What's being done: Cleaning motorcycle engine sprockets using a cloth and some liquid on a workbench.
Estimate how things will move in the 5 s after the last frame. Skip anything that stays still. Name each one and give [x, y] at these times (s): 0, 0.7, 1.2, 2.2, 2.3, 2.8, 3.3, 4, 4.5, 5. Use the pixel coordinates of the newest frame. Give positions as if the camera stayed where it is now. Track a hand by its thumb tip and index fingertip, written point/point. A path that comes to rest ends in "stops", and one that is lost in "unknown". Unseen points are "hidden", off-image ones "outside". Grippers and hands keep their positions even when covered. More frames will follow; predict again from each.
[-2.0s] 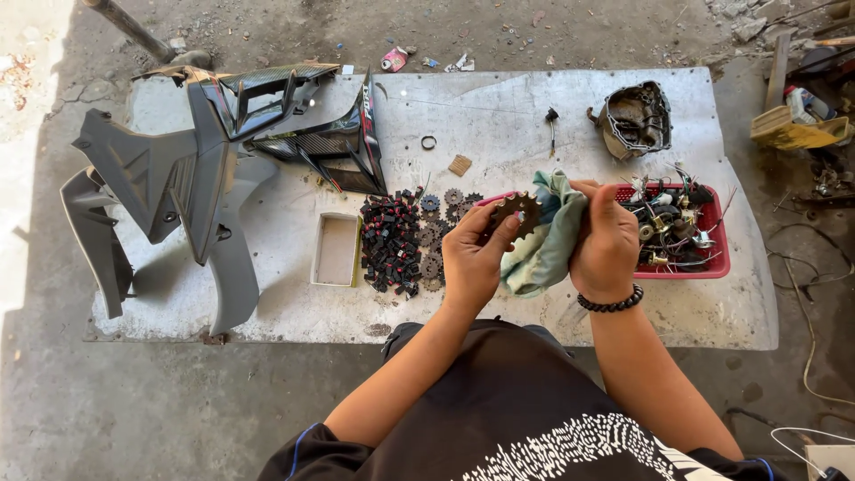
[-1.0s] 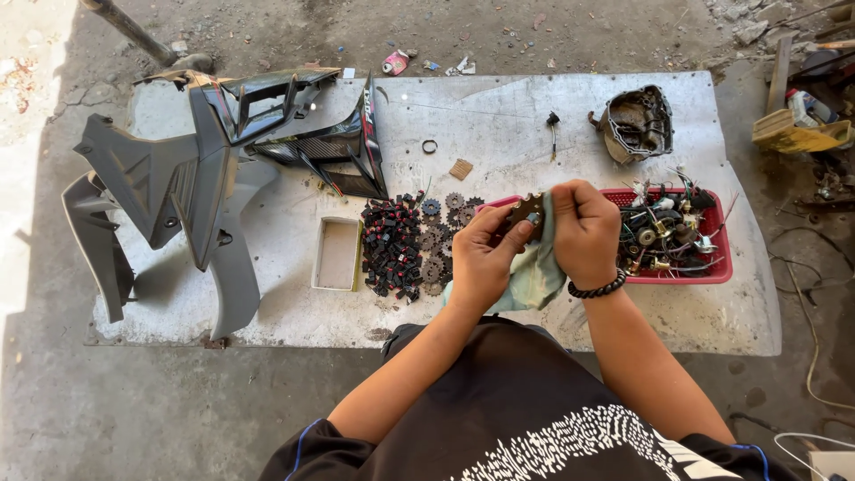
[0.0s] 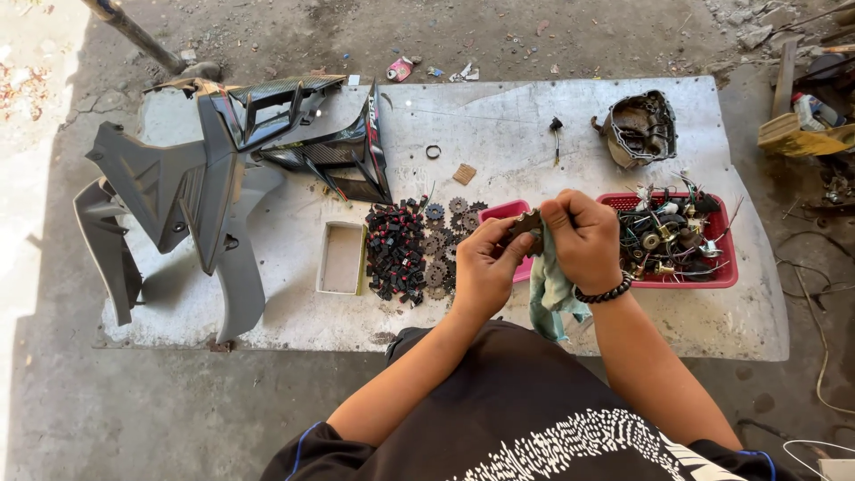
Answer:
light green cloth: [550, 287] [535, 258] [513, 271] [509, 282] [508, 285] [519, 324] [479, 304] [471, 308] [481, 319] [474, 321]
brown metal sprocket: [526, 232] [513, 221] [471, 227] [487, 205] [493, 199] [519, 213] [522, 209] [504, 206] stops
left hand: [530, 234]/[527, 222] [513, 216]/[513, 205] [499, 220]/[503, 211] [511, 227]/[506, 222] [518, 225]/[514, 221] [527, 251]/[525, 243] [515, 252]/[510, 243] [495, 258]/[490, 247] [469, 258]/[465, 251] [464, 263]/[461, 256]
right hand: [544, 200]/[546, 224] [586, 178]/[552, 196] [508, 214]/[514, 218] [512, 225]/[520, 206] [514, 228]/[511, 219] [535, 262]/[533, 267] [535, 254]/[532, 257] [509, 260]/[506, 269] [476, 262]/[479, 258] [470, 266]/[480, 254]

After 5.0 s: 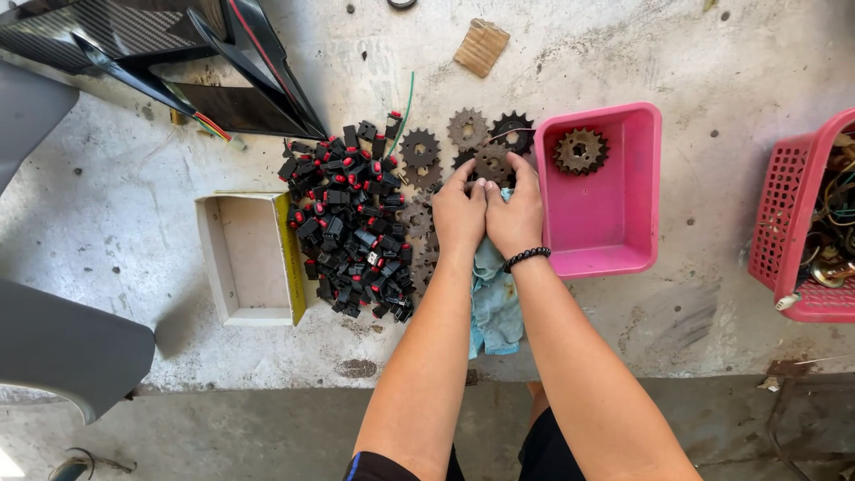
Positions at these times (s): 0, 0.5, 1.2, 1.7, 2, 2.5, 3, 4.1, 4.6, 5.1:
light green cloth: [496, 294] [507, 295] outside hidden hidden hidden hidden hidden hidden hidden
brown metal sprocket: [492, 166] [485, 198] hidden hidden hidden hidden hidden hidden hidden hidden
left hand: [477, 181]/[471, 161] [487, 180]/[465, 162] [545, 371]/[558, 344] unknown
right hand: [489, 186]/[509, 156] [506, 177]/[507, 169] outside/[809, 373] unknown

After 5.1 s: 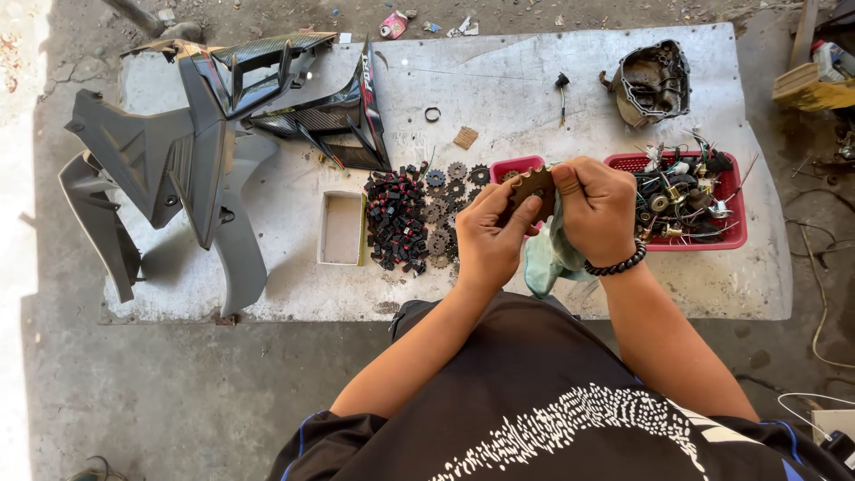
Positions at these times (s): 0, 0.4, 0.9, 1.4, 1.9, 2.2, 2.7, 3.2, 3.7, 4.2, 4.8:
light green cloth: [548, 254] [556, 211] [548, 224] [561, 242] [551, 217] [547, 228] [540, 211] [534, 215] [529, 229] [549, 227] [541, 251]
brown metal sprocket: [532, 195] [529, 189] [525, 193] [530, 193] [516, 187] [519, 194] [522, 186] [510, 200] [507, 198] [525, 207] [522, 208]
left hand: [536, 197]/[526, 175] [528, 191]/[521, 169] [530, 193]/[523, 173] [540, 197]/[532, 178] [525, 191]/[509, 169] [517, 188]/[516, 174] [522, 186]/[517, 177] [520, 194]/[518, 188] [523, 191]/[518, 181] [520, 191]/[525, 186] [511, 189]/[522, 188]
right hand: [555, 160]/[552, 188] [591, 157]/[558, 166] [546, 163]/[546, 170] [564, 150]/[563, 189] [541, 166]/[541, 171] [558, 144]/[549, 154] [576, 134]/[559, 156] [522, 163]/[535, 179] [520, 183]/[520, 177] [536, 182]/[545, 176] [534, 173]/[544, 181]

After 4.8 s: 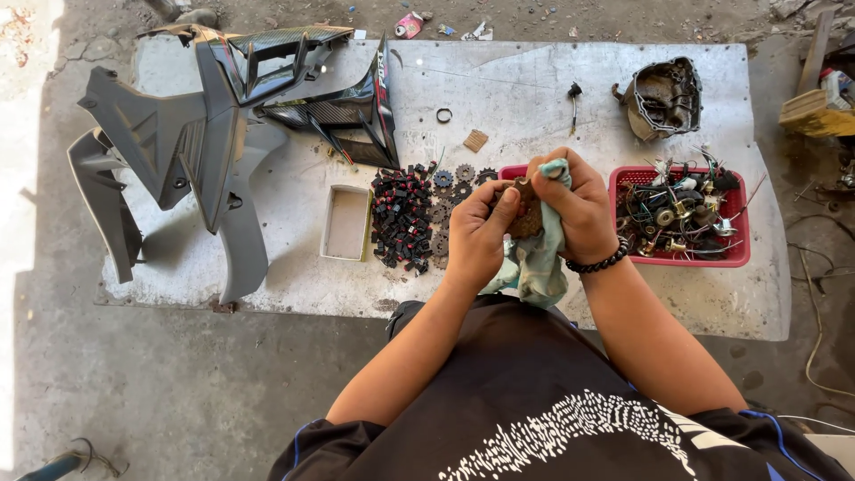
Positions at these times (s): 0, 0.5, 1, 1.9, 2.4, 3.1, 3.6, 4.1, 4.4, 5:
light green cloth: [540, 251] [544, 231] [547, 228] [548, 228] [541, 235] [551, 230] [542, 229] stops
brown metal sprocket: [522, 208] [514, 204] [516, 198] [518, 199] [523, 197] [524, 182] [515, 183] [516, 181] [515, 184] [508, 183]
left hand: [513, 189]/[523, 189] [522, 194]/[523, 184] [518, 197]/[514, 186] [527, 200]/[521, 182] [538, 200]/[532, 181] [528, 183]/[517, 164] [523, 189]/[510, 164] [520, 189]/[506, 165] [519, 190]/[504, 170] [507, 180]/[501, 162]
right hand: [537, 175]/[546, 183] [527, 203]/[533, 180] [568, 157]/[555, 160] [569, 163]/[534, 178] [552, 160]/[553, 179] [599, 138]/[584, 149] [551, 158]/[545, 149] [542, 160]/[542, 154] [543, 158]/[537, 156] [539, 166]/[532, 157]

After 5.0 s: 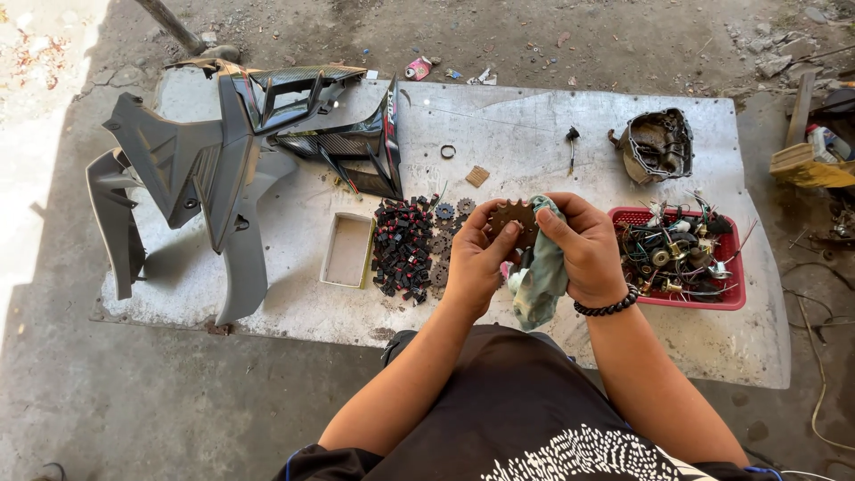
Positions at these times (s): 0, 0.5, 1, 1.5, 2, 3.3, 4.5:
right hand: [543, 210]/[538, 202] [535, 217]/[532, 210] [538, 213]/[536, 206] [531, 215]/[528, 208] [531, 217]/[526, 209] [526, 217]/[521, 220] [536, 217]/[528, 211]

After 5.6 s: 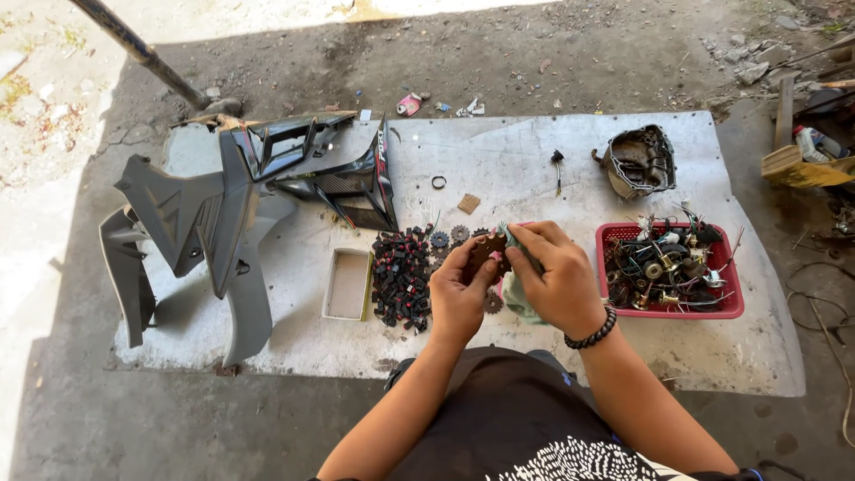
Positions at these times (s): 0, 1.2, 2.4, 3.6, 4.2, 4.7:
light green cloth: [518, 287] [523, 291] [520, 295] [509, 294] [503, 274] [504, 275]
brown metal sprocket: [488, 258] [504, 262] [506, 260] [489, 268] [482, 258] [479, 259]
left hand: [493, 259]/[486, 238] [512, 267]/[505, 243] [509, 264]/[507, 242] [491, 255]/[488, 243] [479, 249]/[475, 242] [484, 257]/[476, 258]
right hand: [507, 250]/[507, 228] [524, 246]/[519, 231] [529, 232]/[524, 237] [500, 255]/[498, 241] [521, 229]/[511, 234] [491, 259]/[505, 223]

